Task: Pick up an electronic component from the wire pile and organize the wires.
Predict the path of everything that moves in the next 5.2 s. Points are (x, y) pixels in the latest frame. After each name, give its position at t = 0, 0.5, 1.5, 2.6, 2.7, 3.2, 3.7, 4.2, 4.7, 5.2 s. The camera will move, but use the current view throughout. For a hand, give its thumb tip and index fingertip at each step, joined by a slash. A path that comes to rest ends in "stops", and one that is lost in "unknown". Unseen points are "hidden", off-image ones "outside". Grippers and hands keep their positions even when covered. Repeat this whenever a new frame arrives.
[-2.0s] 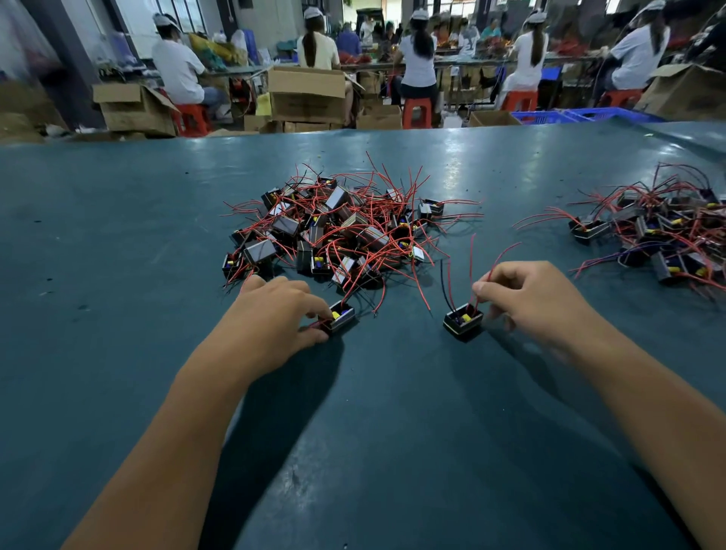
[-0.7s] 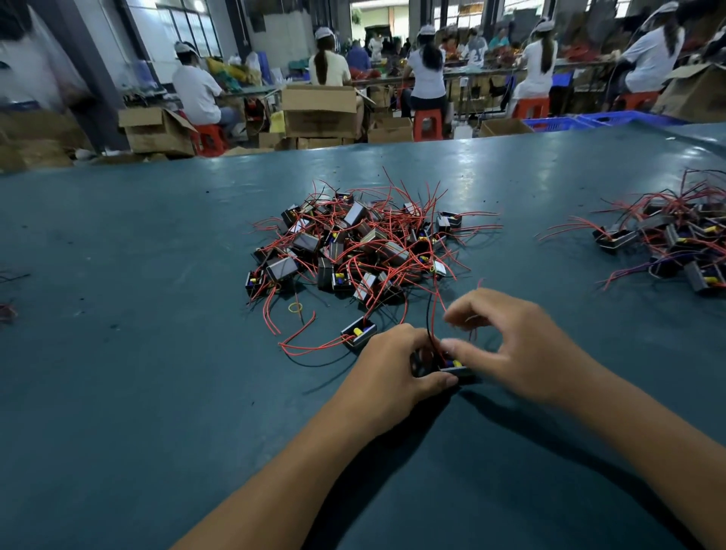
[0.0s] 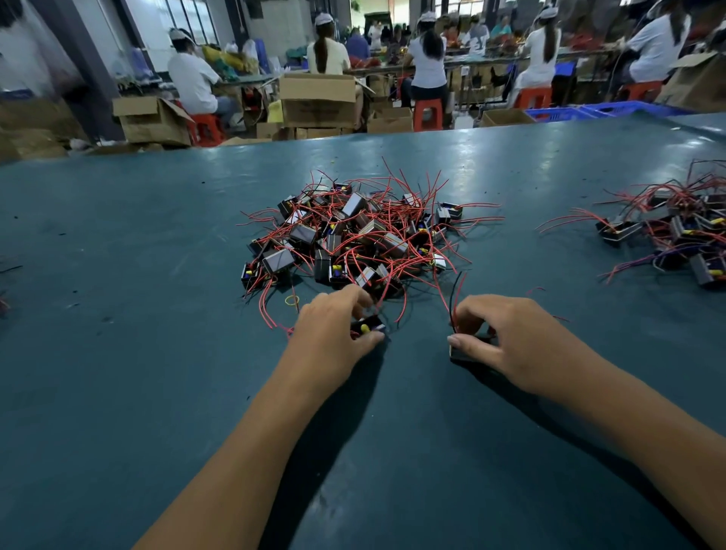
small black component with red and black wires: (366, 329) (417, 370) (407, 367) (405, 366) (406, 368) (410, 372) (409, 369) (379, 349) (369, 363) (339, 379)
small black component with red and black wires: (467, 347) (493, 329) (477, 346) (477, 346) (477, 346) (477, 346) (488, 338) (497, 331) (495, 335) (480, 358)
left hand: (384, 332)/(372, 305) (434, 383)/(428, 346) (428, 378)/(408, 352) (421, 347)/(426, 348) (420, 350)/(424, 350) (417, 359)/(429, 348) (441, 376)/(439, 366) (413, 344)/(406, 348) (401, 333)/(388, 349) (390, 359)/(361, 343)
right hand: (447, 337)/(462, 333) (476, 312)/(485, 292) (435, 361)/(430, 348) (442, 346)/(444, 349) (446, 346)/(440, 346) (447, 340)/(441, 329) (453, 329)/(445, 318) (486, 314)/(494, 303) (462, 335)/(473, 331) (447, 324)/(474, 351)

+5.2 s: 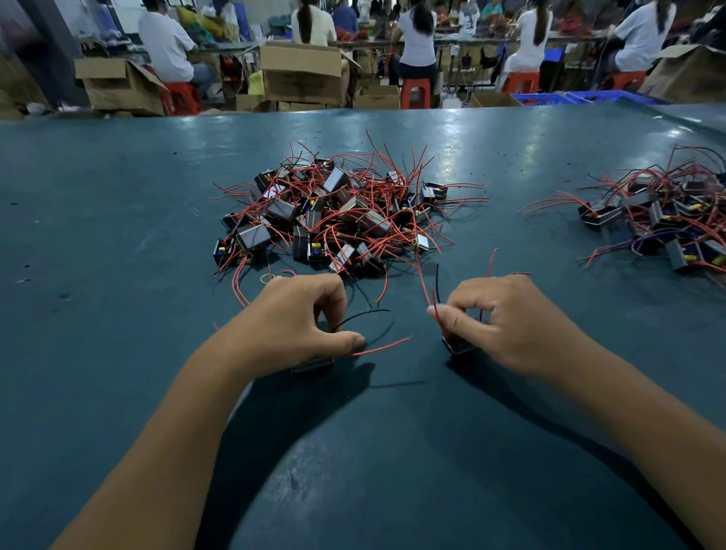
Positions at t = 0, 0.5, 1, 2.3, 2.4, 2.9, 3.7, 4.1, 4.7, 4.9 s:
small black component with red and black wires: (313, 361) hidden hidden (335, 368) (335, 368) (340, 369) (345, 371) stops
small black component with red and black wires: (459, 339) (451, 328) hidden (456, 359) (456, 359) (457, 356) (458, 356) hidden hidden hidden
left hand: (367, 340)/(338, 323) (389, 310)/(390, 310) (385, 299)/(390, 308) (390, 298)/(398, 302) (393, 303)/(399, 303) (400, 305)/(403, 306) (405, 306)/(403, 306) (406, 309)/(411, 312) (408, 295)/(401, 305) (405, 295)/(401, 316)
right hand: (428, 305)/(454, 332) (415, 322)/(400, 309) (420, 308)/(418, 312) (416, 301)/(413, 309) (416, 301)/(413, 307) (415, 296)/(414, 305) (412, 297)/(412, 306) (413, 297)/(414, 307) (410, 315)/(413, 323) (412, 316)/(415, 323)

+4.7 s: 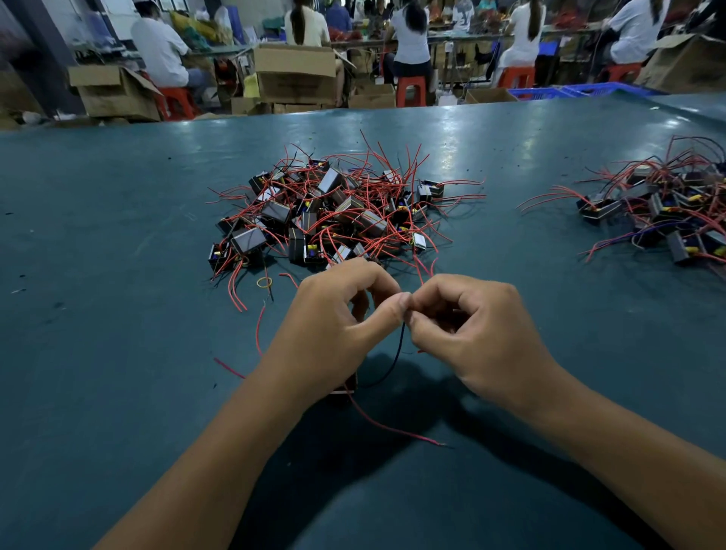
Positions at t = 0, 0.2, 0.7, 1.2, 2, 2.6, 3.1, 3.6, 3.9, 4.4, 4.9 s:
small black component with red and black wires: (341, 384) (342, 378) (335, 374) (340, 376) (332, 376) (337, 380) (335, 375) (333, 373) (334, 374) (339, 374) (337, 348)
left hand: (405, 296)/(398, 306) (402, 296)/(398, 318) (400, 315)/(405, 302) (409, 312)/(407, 318) (395, 317)/(402, 302) (411, 311)/(405, 317) (401, 316)/(395, 332) (396, 307)/(404, 290) (395, 317)/(400, 294) (399, 317)/(395, 324) (354, 325)/(347, 320)
right hand: (407, 316)/(410, 325) (409, 317)/(412, 324) (414, 316)/(420, 322) (411, 323)/(414, 327) (413, 315)/(419, 322) (410, 324)/(413, 330) (408, 325)/(411, 331) (413, 314)/(420, 323) (412, 315)/(420, 323) (411, 302)/(415, 312) (426, 278)/(423, 288)

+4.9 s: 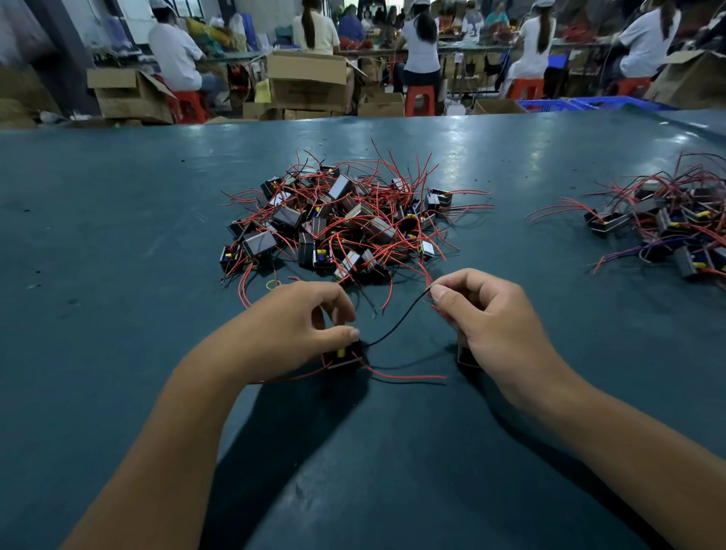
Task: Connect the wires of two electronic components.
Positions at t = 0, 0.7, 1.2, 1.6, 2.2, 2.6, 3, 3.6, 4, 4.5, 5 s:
left hand: (359, 331)/(352, 326) (384, 359)/(387, 336) (374, 323)/(369, 322) (379, 317)/(377, 314) (395, 310)/(395, 316) (402, 313)/(400, 322) (402, 315)/(400, 324) (406, 315)/(403, 326) (411, 319)/(408, 327) (404, 298)/(409, 294) (411, 305)/(405, 323)
right hand: (431, 287)/(428, 296) (422, 292)/(427, 308) (423, 310)/(425, 323) (426, 323)/(432, 311) (428, 300)/(427, 304) (424, 300)/(420, 301) (424, 301)/(421, 305) (419, 302)/(421, 307) (418, 303)/(421, 309) (414, 314)/(416, 323) (414, 324)/(412, 326)

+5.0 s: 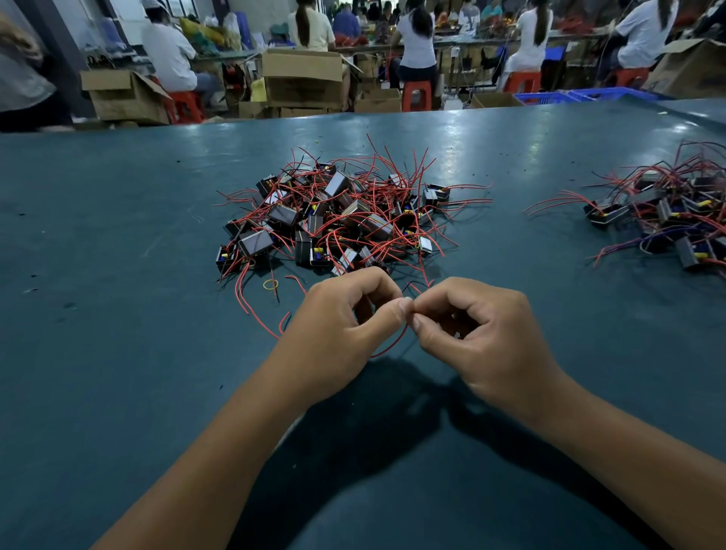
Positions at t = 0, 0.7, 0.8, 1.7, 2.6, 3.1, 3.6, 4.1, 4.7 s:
small black component with red and black wires: hidden (472, 330) (475, 328) hidden (467, 331) (473, 334) hidden hidden (486, 357)
left hand: (409, 301)/(403, 319) (388, 303)/(395, 307) (396, 320)/(406, 310) (407, 318)/(399, 338) (404, 313)/(404, 312) (413, 313)/(406, 332) (408, 312)/(405, 334) (410, 313)/(403, 323) (404, 306)/(403, 311)
right hand: (412, 319)/(411, 322) (416, 317)/(421, 324) (420, 316)/(423, 321) (416, 322)/(416, 327) (416, 322)/(416, 326) (418, 320)/(419, 323) (416, 325)/(419, 328) (421, 303)/(424, 310) (445, 280)/(455, 297)

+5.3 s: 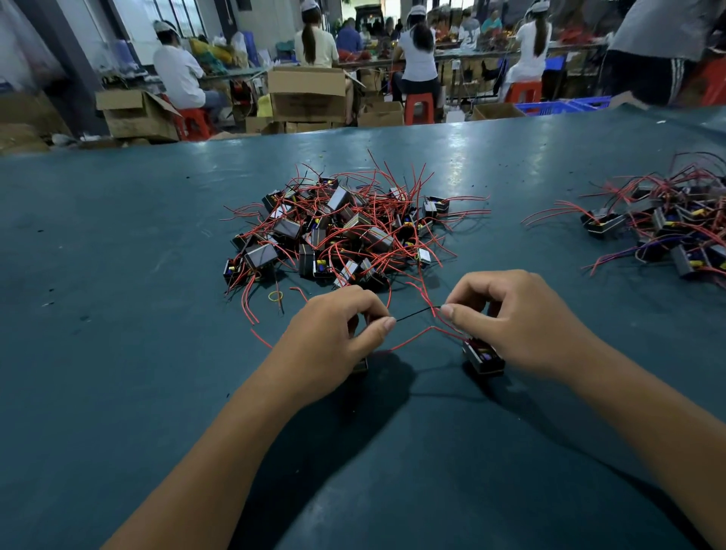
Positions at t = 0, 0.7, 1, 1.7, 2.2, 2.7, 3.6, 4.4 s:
small black component with red and black wires: (357, 362) (349, 343) (354, 354) (361, 320) (377, 332) (383, 325) (405, 334) (457, 297)
small black component with red and black wires: (483, 356) (483, 361) (474, 347) (469, 341) (466, 341) (461, 342) (429, 341) (481, 300)
left hand: (392, 319)/(388, 328) (349, 362)/(345, 338) (363, 348)/(366, 345) (359, 325)/(379, 306) (378, 329)/(381, 326) (387, 311)/(396, 316) (409, 323)/(422, 316) (380, 299)/(386, 286)
right hand: (443, 307)/(454, 321) (476, 380)/(457, 356) (465, 365)/(448, 337) (460, 349)/(449, 325) (454, 349)/(447, 327) (449, 353)/(441, 325) (412, 358)/(402, 316) (459, 310)/(460, 296)

